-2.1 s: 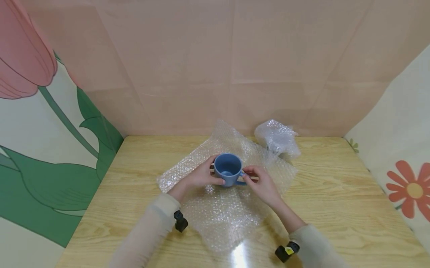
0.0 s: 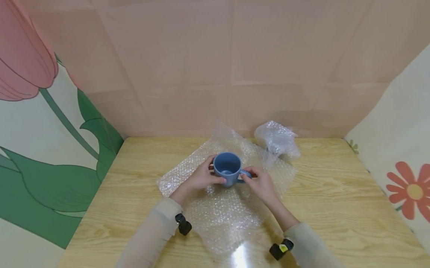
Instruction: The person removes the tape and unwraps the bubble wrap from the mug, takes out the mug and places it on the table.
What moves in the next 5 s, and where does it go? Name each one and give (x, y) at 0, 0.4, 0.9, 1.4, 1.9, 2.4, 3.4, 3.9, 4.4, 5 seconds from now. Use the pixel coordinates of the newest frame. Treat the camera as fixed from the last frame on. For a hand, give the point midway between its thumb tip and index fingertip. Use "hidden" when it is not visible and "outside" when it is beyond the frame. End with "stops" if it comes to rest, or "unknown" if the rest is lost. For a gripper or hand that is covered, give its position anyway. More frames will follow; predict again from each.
blue ceramic mug: (227, 169) (223, 164) (213, 161) (201, 160) (190, 162) (176, 164) (150, 170) (140, 175) (134, 179) (131, 183)
left hand: (232, 168) (228, 164) (217, 160) (207, 160) (194, 161) (180, 164) (154, 169) (144, 175) (139, 179) (136, 183)
right hand: (250, 174) (246, 169) (236, 165) (225, 163) (213, 164) (199, 167) (174, 172) (166, 177) (160, 180) (158, 183)

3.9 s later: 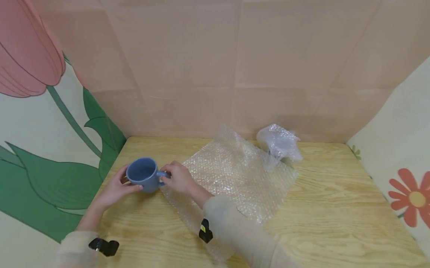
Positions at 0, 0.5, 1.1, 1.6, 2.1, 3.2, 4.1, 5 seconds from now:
blue ceramic mug: (144, 174) (137, 178) (134, 181) stops
left hand: (146, 174) (141, 178) (138, 182) (137, 182) (136, 182) (129, 172) (151, 166) (180, 161)
right hand: (168, 177) (162, 180) (160, 183) (158, 182) (159, 182) (163, 192) (183, 193) (205, 190)

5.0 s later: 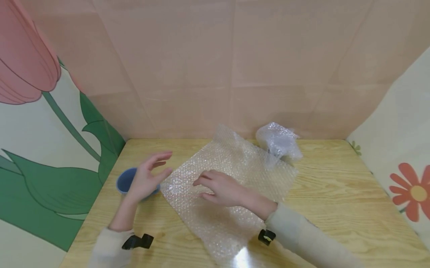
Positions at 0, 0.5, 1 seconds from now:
left hand: (179, 163) (192, 162) (207, 158)
right hand: (205, 191) (222, 182) (237, 171)

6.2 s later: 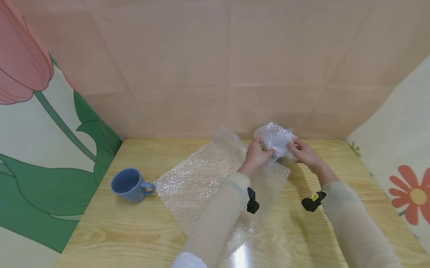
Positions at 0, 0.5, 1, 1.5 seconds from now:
bubble-wrapped mug bundle: (277, 141) (280, 138) (286, 132) (294, 128)
left hand: (275, 143) (281, 140) (286, 134) (295, 128)
right hand: (297, 142) (302, 140) (308, 134) (319, 127)

